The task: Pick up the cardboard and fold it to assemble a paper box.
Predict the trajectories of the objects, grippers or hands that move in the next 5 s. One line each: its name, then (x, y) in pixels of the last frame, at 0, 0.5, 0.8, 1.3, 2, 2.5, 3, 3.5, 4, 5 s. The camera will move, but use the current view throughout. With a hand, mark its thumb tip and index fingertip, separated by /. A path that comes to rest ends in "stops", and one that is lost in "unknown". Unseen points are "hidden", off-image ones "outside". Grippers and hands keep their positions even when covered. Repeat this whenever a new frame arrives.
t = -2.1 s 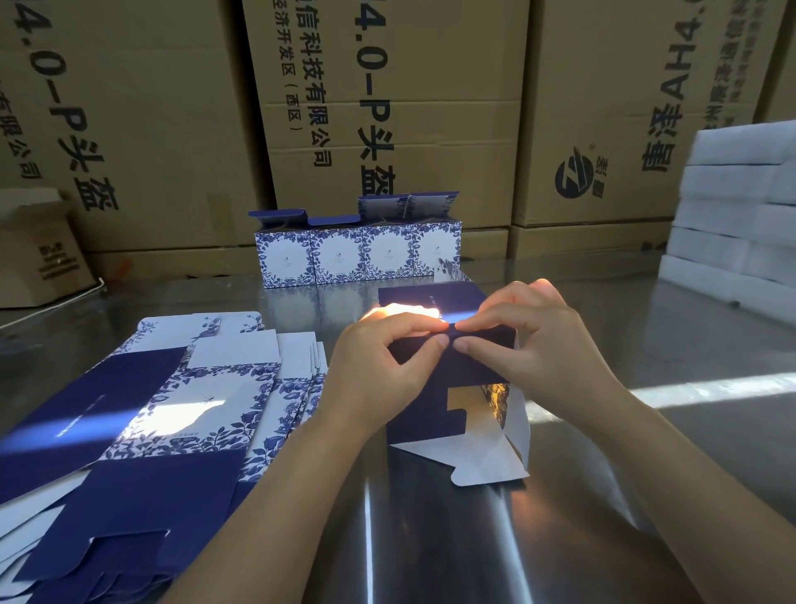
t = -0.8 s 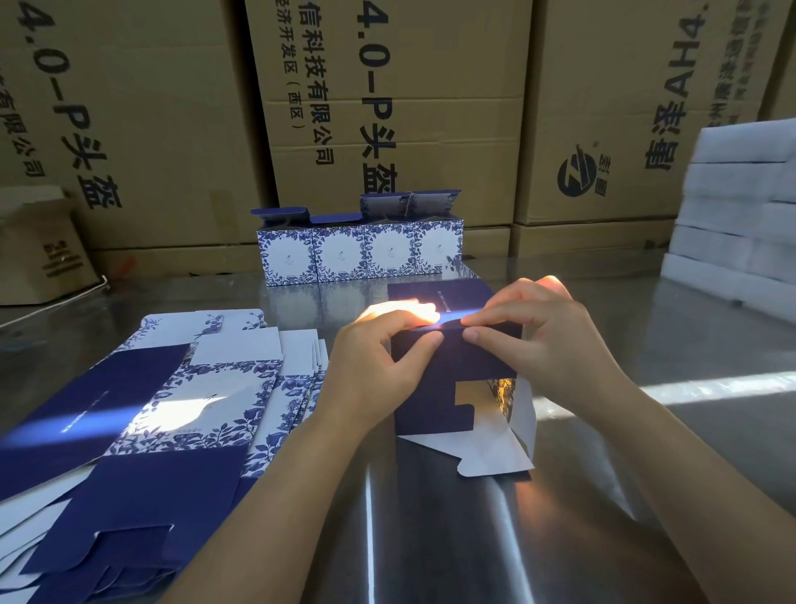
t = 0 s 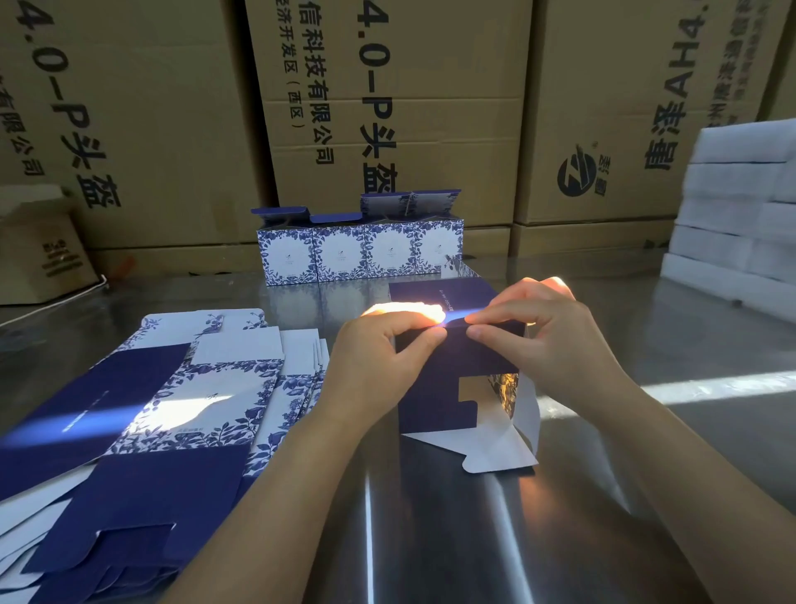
navy blue floral paper box: (458, 365) (457, 364) (458, 364) (455, 363) (441, 371) (441, 370) (441, 370) (426, 359) (417, 353) (454, 328)
left hand: (438, 325)/(443, 322) (428, 333)/(432, 311) (422, 329)/(426, 320) (417, 327)/(421, 319) (443, 330)/(451, 310) (444, 328)/(450, 319) (444, 329)/(453, 320) (419, 318)/(426, 301) (407, 315)/(417, 307) (435, 312)/(395, 248)
right hand: (466, 327)/(463, 325) (467, 327)/(463, 323) (467, 326)/(464, 323) (475, 317)/(473, 310) (456, 332)/(452, 317) (469, 327)/(466, 316) (470, 323)/(469, 320) (485, 347)/(479, 300) (466, 417)/(467, 413) (504, 280)/(490, 261)

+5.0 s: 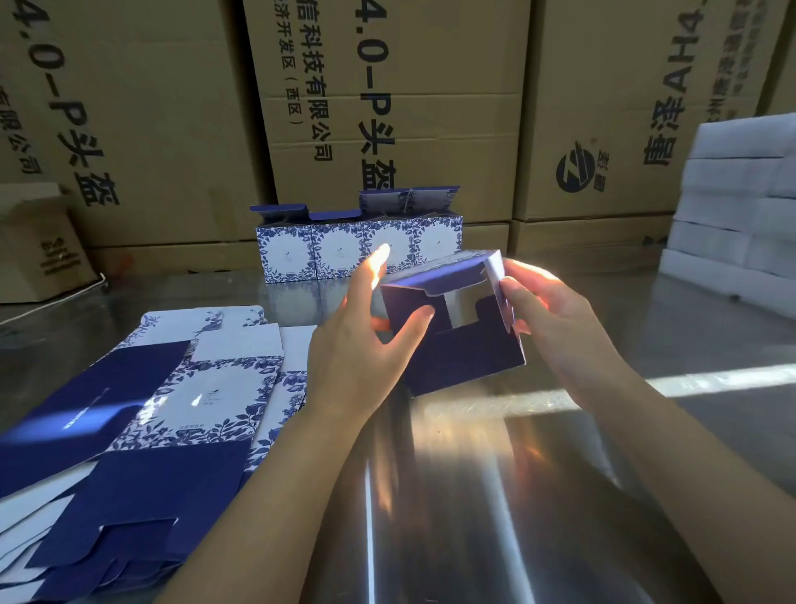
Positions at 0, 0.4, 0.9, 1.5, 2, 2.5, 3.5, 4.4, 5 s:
navy blue floral paper box: (453, 324) (463, 325) (471, 344) (471, 344) (474, 345) (442, 353) (442, 356) (470, 360) (471, 357)
left hand: (434, 307)/(394, 244) (471, 370)/(442, 286) (461, 436)/(452, 283) (456, 372)/(453, 285) (424, 364)/(452, 305) (425, 318)/(437, 287) (419, 342)/(437, 316) (435, 339)/(448, 321) (439, 335)/(447, 323)
right hand: (503, 276)/(489, 257) (522, 278)/(489, 265) (480, 315)/(464, 299) (473, 324)/(457, 308) (457, 328)/(477, 287) (461, 330)/(457, 305) (456, 350)/(458, 312) (446, 360)/(448, 315) (455, 340)/(451, 324)

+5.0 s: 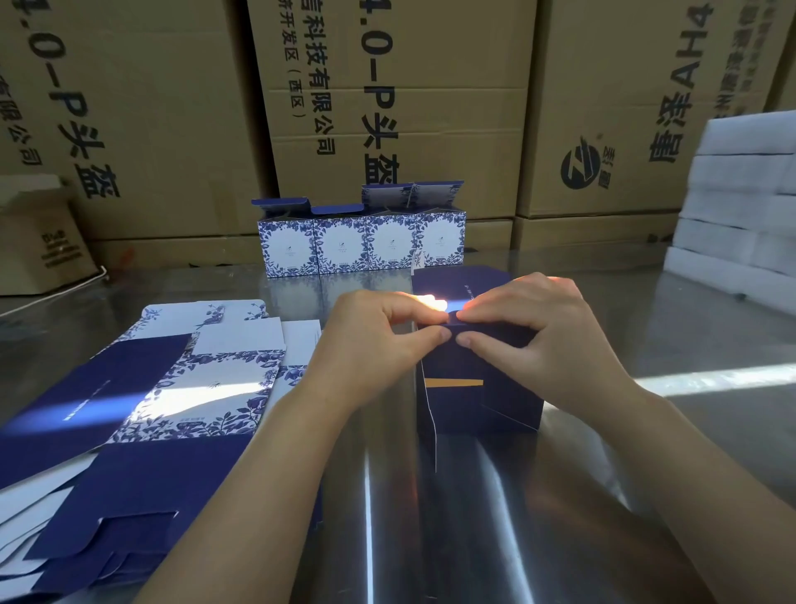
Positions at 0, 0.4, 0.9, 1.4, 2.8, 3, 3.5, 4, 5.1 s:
navy blue floral paper box: (476, 352) (477, 354) (473, 351) (476, 349) (474, 345) (473, 346) (464, 342) (463, 341) (447, 338)
left hand: (444, 329)/(453, 317) (453, 324)/(460, 315) (445, 323)/(450, 317) (442, 324)/(450, 317) (439, 319)/(455, 315) (438, 319)/(451, 314) (424, 313)/(434, 314) (417, 310)/(433, 307) (397, 308)/(414, 305)
right hand: (460, 334)/(456, 318) (459, 330)/(456, 323) (465, 338)/(462, 317) (470, 331)/(472, 318) (478, 321)/(478, 315) (476, 321)/(478, 312) (484, 318)/(484, 302) (483, 318)/(481, 300) (493, 313)/(493, 301)

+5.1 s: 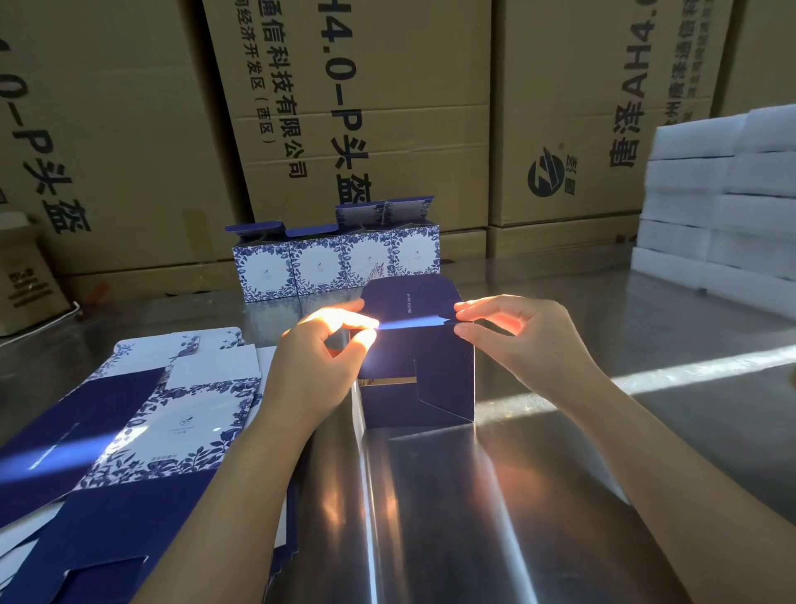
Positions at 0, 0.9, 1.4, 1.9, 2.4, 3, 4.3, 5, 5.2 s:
navy blue floral paper box: (415, 355) (434, 342) (432, 343) (390, 340) (404, 352) (409, 355) (411, 356) stops
left hand: (366, 329)/(381, 326) (327, 317)/(338, 330) (320, 324)/(373, 365) (295, 312)/(328, 309) (334, 317)/(346, 312) (392, 335)/(386, 315) (400, 345)/(394, 321) stops
right hand: (458, 328)/(456, 317) (491, 288)/(485, 310) (494, 300)/(473, 302) (466, 339)/(451, 347) (465, 327)/(464, 357) (441, 334)/(432, 319) (433, 341)/(435, 323) (439, 335)/(439, 324) (440, 334)/(441, 329)

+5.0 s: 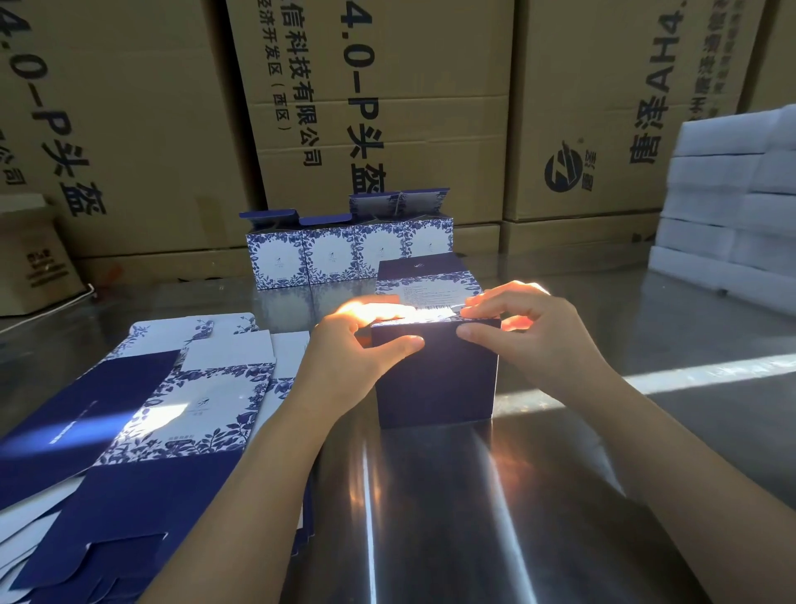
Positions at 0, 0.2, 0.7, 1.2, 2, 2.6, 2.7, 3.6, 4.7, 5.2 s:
navy blue floral paper box: (434, 345) (434, 345) (433, 345) (432, 345) (436, 346) (448, 351) (449, 352) (450, 353) (447, 351) (445, 349)
left hand: (422, 334)/(417, 312) (422, 334)/(417, 311) (423, 334)/(416, 312) (423, 333)/(415, 309) (429, 335)/(413, 320) (447, 348)/(434, 320) (456, 351)/(448, 318) (447, 332)/(454, 324) (419, 338)/(422, 319) (415, 339)/(418, 322)
right hand: (458, 326)/(460, 315) (459, 325)/(461, 319) (469, 325)/(469, 307) (471, 323)/(472, 309) (462, 330)/(458, 312) (456, 340)/(443, 318) (460, 340)/(444, 320) (450, 337)/(446, 323) (476, 333)/(469, 313) (491, 334)/(476, 314)

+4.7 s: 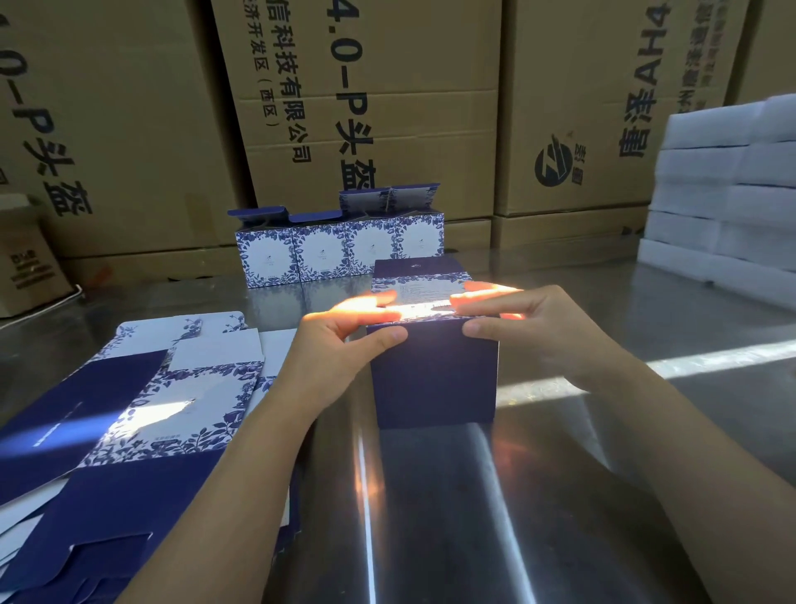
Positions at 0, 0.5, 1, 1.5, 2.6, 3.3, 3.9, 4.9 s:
navy blue floral paper box: (433, 346) (431, 344) (429, 340) (426, 336) (428, 339) (428, 333) (421, 280) (428, 304)
left hand: (405, 333)/(408, 314) (401, 334)/(404, 317) (404, 331)/(396, 298) (422, 389)/(392, 286) (410, 340)/(391, 299) (373, 308)/(398, 323) (377, 298)/(385, 270) (381, 298)/(364, 256)
right hand: (462, 327)/(455, 307) (476, 328)/(462, 309) (461, 326)/(456, 299) (433, 385)/(451, 275) (438, 335)/(454, 294) (472, 284)/(449, 294) (462, 303)/(464, 270) (481, 315)/(460, 319)

